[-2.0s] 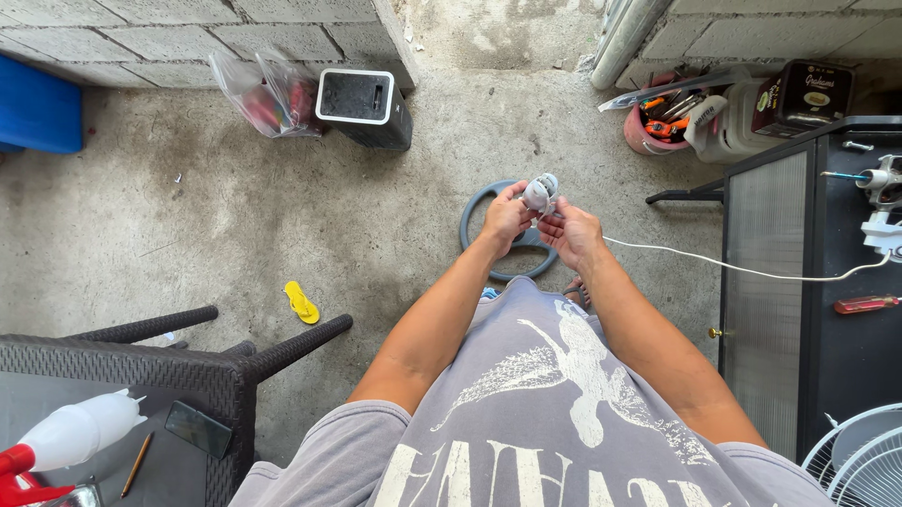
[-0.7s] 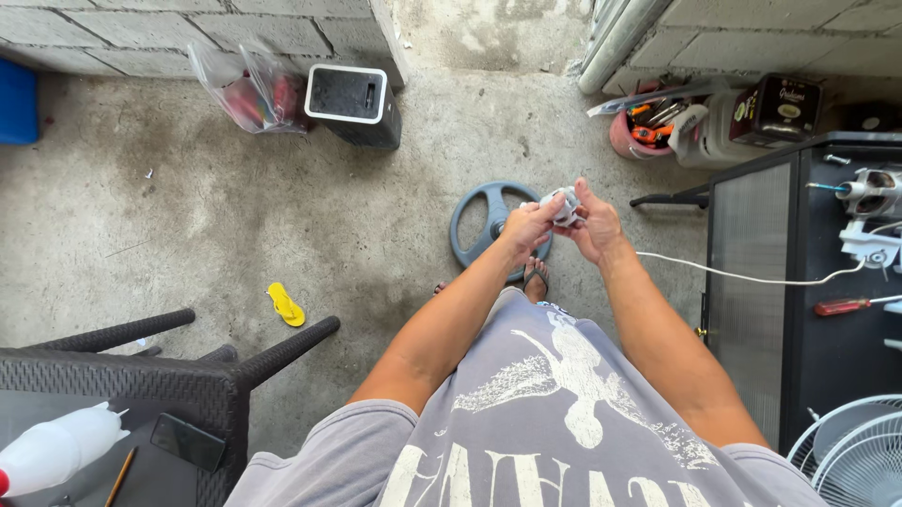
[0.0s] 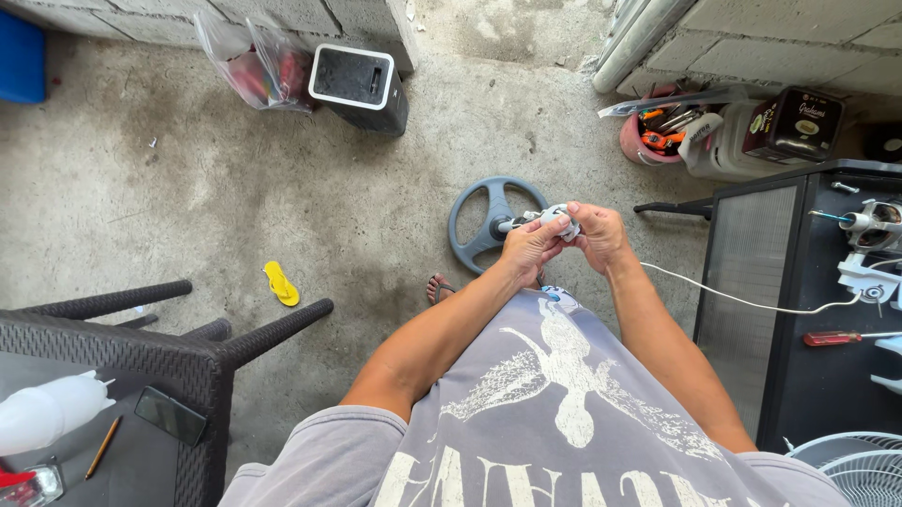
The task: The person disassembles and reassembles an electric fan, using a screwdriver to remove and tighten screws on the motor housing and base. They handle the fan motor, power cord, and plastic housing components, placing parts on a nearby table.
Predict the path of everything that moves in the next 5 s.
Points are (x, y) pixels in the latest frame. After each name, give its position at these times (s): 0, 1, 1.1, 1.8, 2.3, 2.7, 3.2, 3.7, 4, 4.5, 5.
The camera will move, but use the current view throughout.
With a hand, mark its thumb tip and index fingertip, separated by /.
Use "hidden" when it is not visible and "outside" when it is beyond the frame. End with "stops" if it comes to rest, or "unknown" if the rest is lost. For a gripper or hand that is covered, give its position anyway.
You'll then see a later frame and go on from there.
white plastic fan neck joint with knob: (560, 221) (554, 220) (556, 222) (560, 218) (557, 216) (557, 218) (560, 217) (558, 218) (557, 218) (563, 216) (579, 165)
white power cord: (712, 290) (712, 290) (712, 290) (712, 290) (712, 290) (712, 290) (712, 290) (712, 290) (712, 290) (712, 290) (699, 275)
left hand: (561, 222)/(561, 219) (555, 220)/(555, 219) (556, 220)/(556, 221) (554, 213)/(558, 216) (540, 199)/(553, 215) (538, 199)/(552, 215) (538, 199)/(553, 216) (537, 199)/(550, 217) (535, 200)/(550, 218) (564, 207)/(564, 213) (578, 156)/(577, 179)
right hand: (574, 205)/(560, 211) (591, 211)/(564, 214) (594, 218)/(565, 225) (579, 226)/(566, 230) (571, 227)/(570, 223) (570, 229)/(570, 224) (569, 228)/(575, 217) (572, 231)/(575, 220) (572, 228)/(571, 221) (589, 194)/(565, 198) (623, 142)/(583, 159)

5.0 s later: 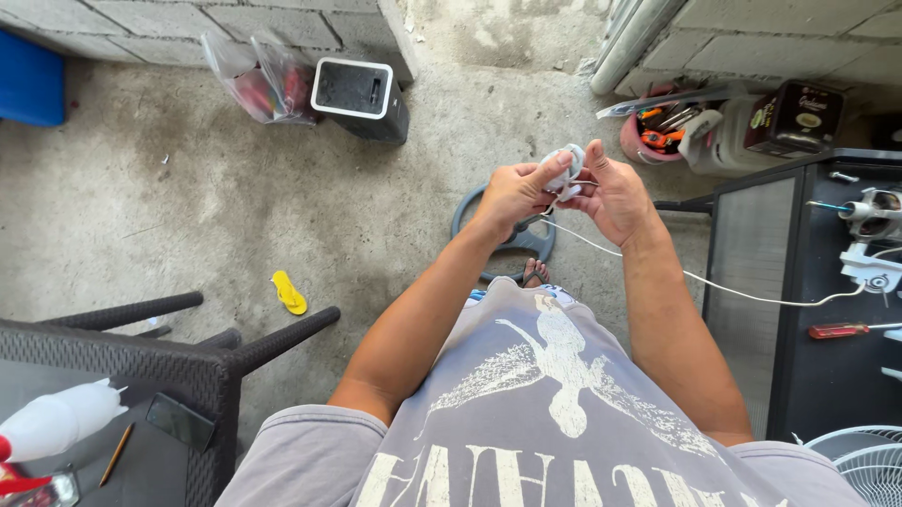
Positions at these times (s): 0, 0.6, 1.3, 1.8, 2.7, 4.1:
white plastic fan neck joint with knob: (562, 168) (551, 93) (586, 108) (664, 110) (703, 73) (651, 70)
white power cord: (691, 275) (703, 287) (657, 264) (651, 262) (748, 276) (660, 277)
left hand: (560, 159)/(563, 181) (490, 56)/(558, 104) (556, 54)/(596, 143) (593, 62)/(603, 92) (635, 64)/(671, 92) (606, 74)/(652, 78)
right hand: (603, 144)/(567, 161) (592, 111)/(594, 63) (614, 131)/(618, 73) (711, 86)/(660, 88) (671, 107)/(797, 19) (631, 134)/(655, 102)

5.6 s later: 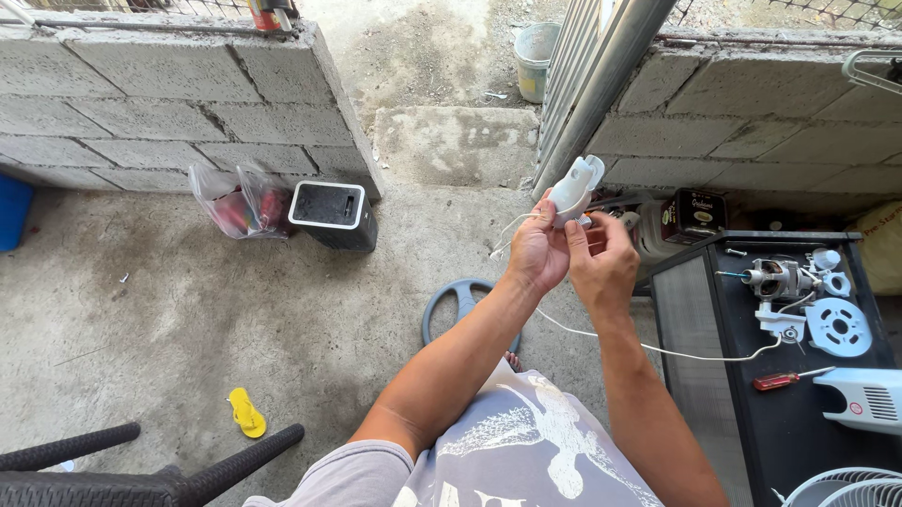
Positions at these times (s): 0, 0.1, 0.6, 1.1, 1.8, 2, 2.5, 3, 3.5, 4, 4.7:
right hand: (569, 228)/(591, 217) (570, 229)/(586, 217) (559, 231)/(583, 211) (558, 232)/(575, 213) (559, 230)/(579, 211) (555, 230)/(585, 211) (559, 230)/(581, 213) (557, 235)/(587, 212) (556, 228)/(584, 210) (559, 230)/(578, 214) (551, 238)/(581, 217)

